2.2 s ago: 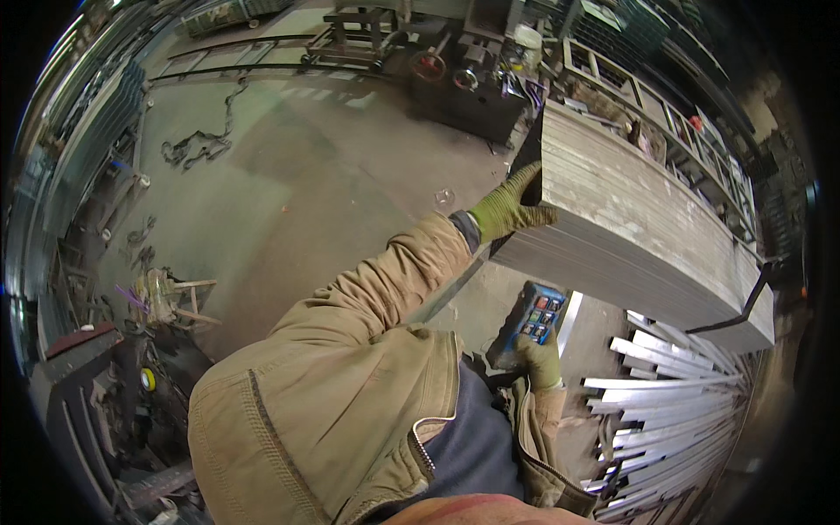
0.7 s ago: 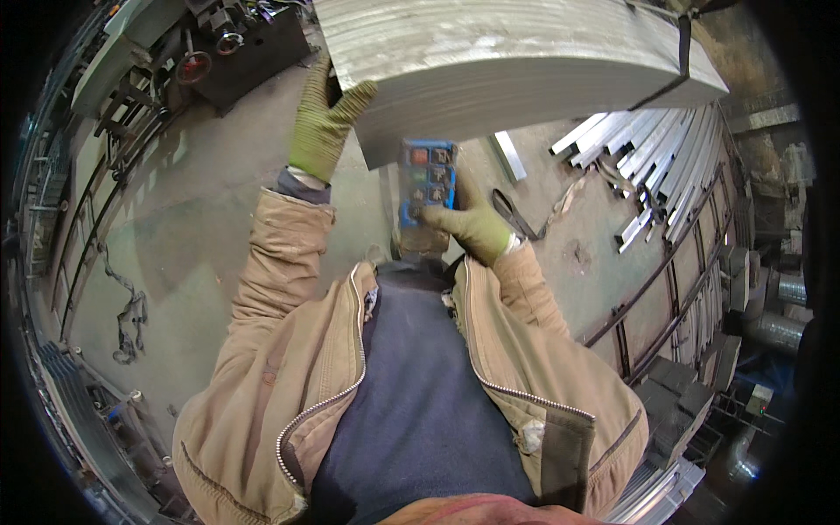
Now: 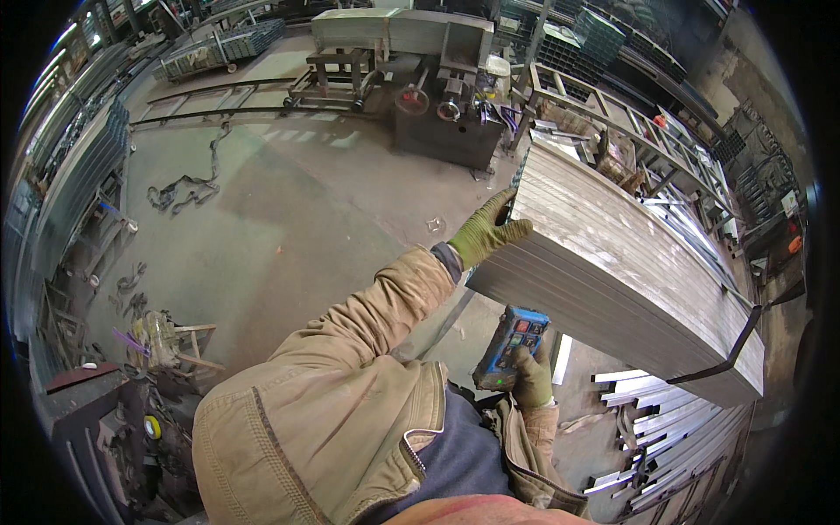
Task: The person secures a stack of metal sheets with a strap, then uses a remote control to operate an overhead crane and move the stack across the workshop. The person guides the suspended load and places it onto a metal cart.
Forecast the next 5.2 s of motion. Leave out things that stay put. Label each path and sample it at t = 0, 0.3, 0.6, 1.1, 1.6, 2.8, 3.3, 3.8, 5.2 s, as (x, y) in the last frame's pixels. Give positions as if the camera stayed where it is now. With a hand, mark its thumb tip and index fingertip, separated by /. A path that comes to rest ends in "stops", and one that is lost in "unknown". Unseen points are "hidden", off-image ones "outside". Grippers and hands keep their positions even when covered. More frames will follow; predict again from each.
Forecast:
strapped bundle of square metal tubes: (630, 276) (632, 283) (631, 286) (635, 285) (621, 311) (553, 255) (554, 278) (709, 406) (666, 396)
blue crane remote control: (512, 346) (514, 354) (515, 358) (540, 362) (511, 367) (543, 390) (678, 401) (722, 388) (690, 392)
left hand: (527, 227)/(518, 192) (521, 223)/(513, 188) (509, 217)/(502, 188) (506, 224)/(491, 190) (480, 239)/(458, 187) (238, 203)/(247, 188) (90, 293)/(105, 254) (688, 449)/(708, 420) (682, 373)/(694, 363)
right hand: (522, 350)/(518, 326) (523, 357)/(519, 330) (527, 361)/(521, 331) (556, 366)/(539, 338) (526, 383)/(506, 331) (562, 405)/(529, 361) (686, 410)/(684, 374) (734, 396)/(722, 366) (699, 387)/(703, 345)

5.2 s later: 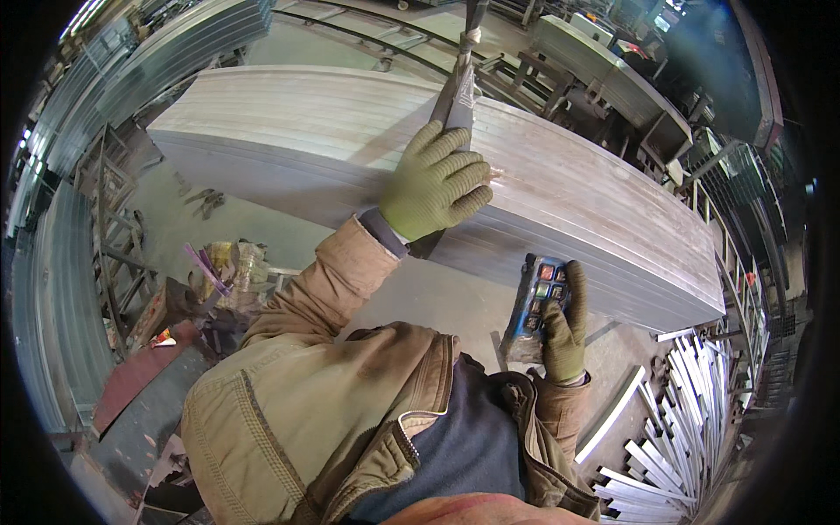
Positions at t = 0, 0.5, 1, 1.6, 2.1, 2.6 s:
strapped bundle of square metal tubes: (446, 177) (415, 125) (425, 58) (411, 8) outside outside
blue crane remote control: (538, 308) (455, 300) (479, 224) (499, 190) (484, 137) (473, 94)
left hand: (484, 192)/(487, 171) (436, 106)/(428, 90) (498, 71)/(490, 43) (503, 32)/(491, 3) (482, 9)/outside outside
right hand: (548, 303)/(572, 262) (463, 285)/(454, 267) (484, 208)/(467, 198) (503, 177)/(489, 167) (486, 126)/(476, 121) (474, 85)/(466, 85)

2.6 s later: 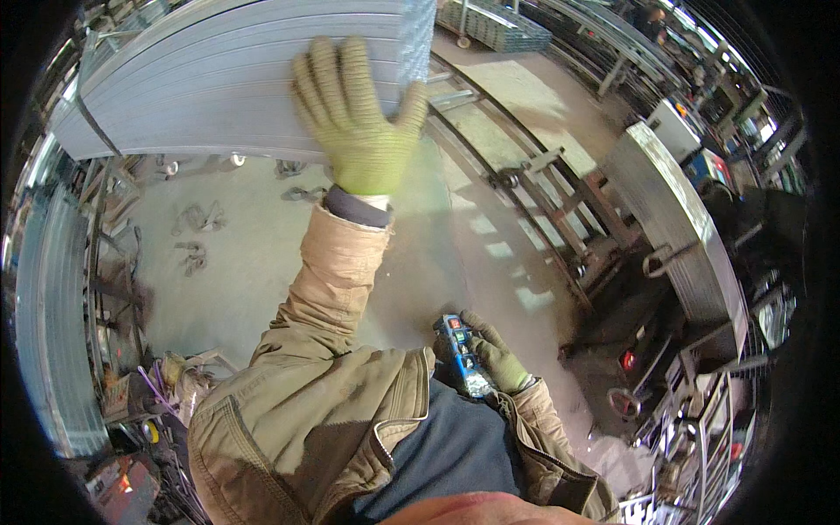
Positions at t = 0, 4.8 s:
blue crane remote control: (463, 354) outside
right hand: (471, 340)/(465, 317) outside

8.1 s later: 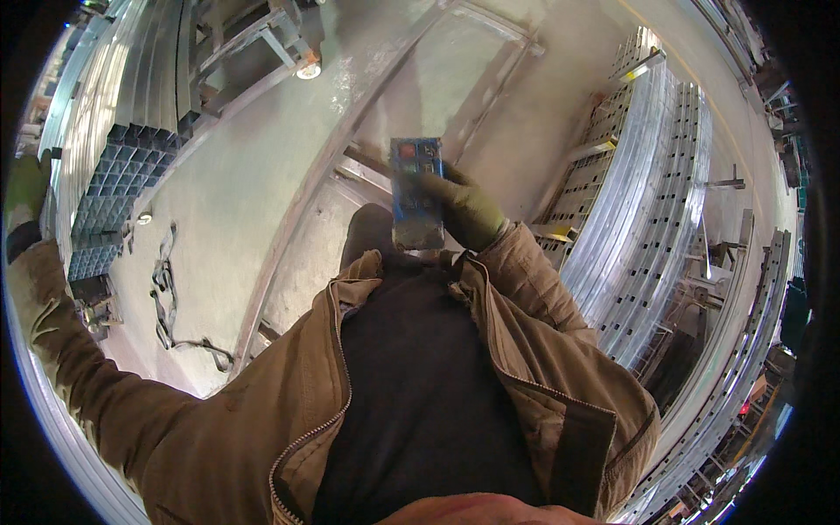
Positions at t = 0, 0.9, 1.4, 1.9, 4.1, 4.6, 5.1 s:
blue crane remote control: (417, 192) (381, 31) outside outside outside outside outside
left hand: (43, 156)/(30, 181) (47, 103)/(35, 133) unknown
right hand: (422, 176)/(408, 162) (380, 18)/(372, 22) outside outside outside outside outside

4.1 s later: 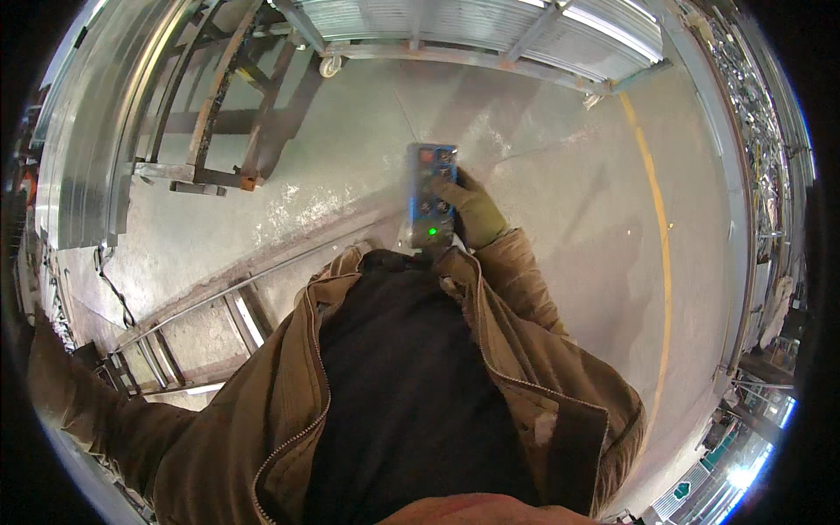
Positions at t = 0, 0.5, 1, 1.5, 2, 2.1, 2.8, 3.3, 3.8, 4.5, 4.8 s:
blue crane remote control: (432, 196) (519, 178) (530, 126) (507, 12) (534, 4) (547, 7) (610, 28) (623, 11) outside (631, 11) (635, 19)
right hand: (438, 183)/(428, 170) (526, 165)/(515, 156) (536, 113)/(524, 107) (511, 1)/(497, 3) outside outside (614, 24)/(596, 18) (629, 4)/outside outside (634, 7)/outside (640, 15)/(618, 5)

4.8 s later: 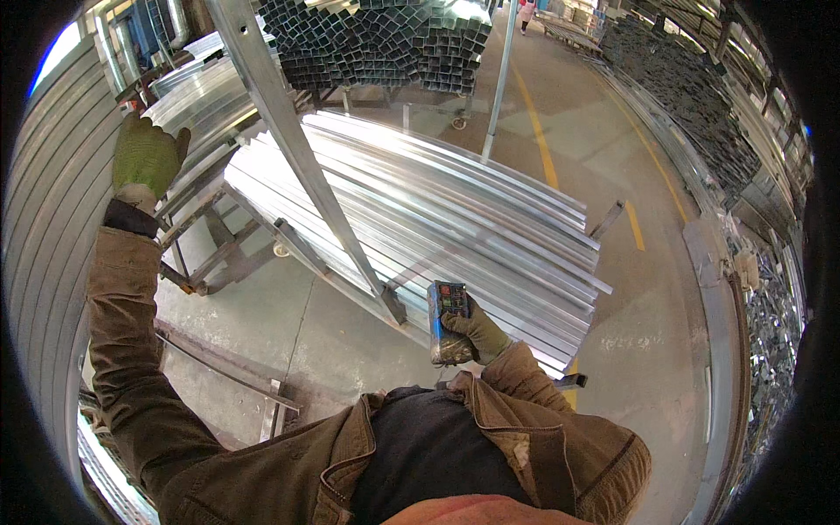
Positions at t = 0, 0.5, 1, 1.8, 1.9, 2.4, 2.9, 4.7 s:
strapped bundle of square metal tubes: (52, 236) (48, 282) (60, 279) (81, 213) (85, 210) (115, 158) (125, 134) (212, 132)
blue crane remote control: (450, 322) (452, 318) (466, 311) (465, 300) (455, 304) (449, 293) (437, 296) (506, 53)
left hand: (185, 129)/(154, 154) (173, 154)/(152, 176) (166, 173)/(160, 185) (201, 120)/(188, 130) (207, 115)/(192, 126) (249, 88)/(225, 98) (281, 53)/(255, 63) unknown
right hand: (446, 318)/(443, 293) (450, 312)/(443, 291) (465, 306)/(458, 287) (466, 292)/(457, 279) (457, 293)/(448, 280) (451, 282)/(440, 277) (447, 283)/(437, 280) (523, 39)/(497, 35)

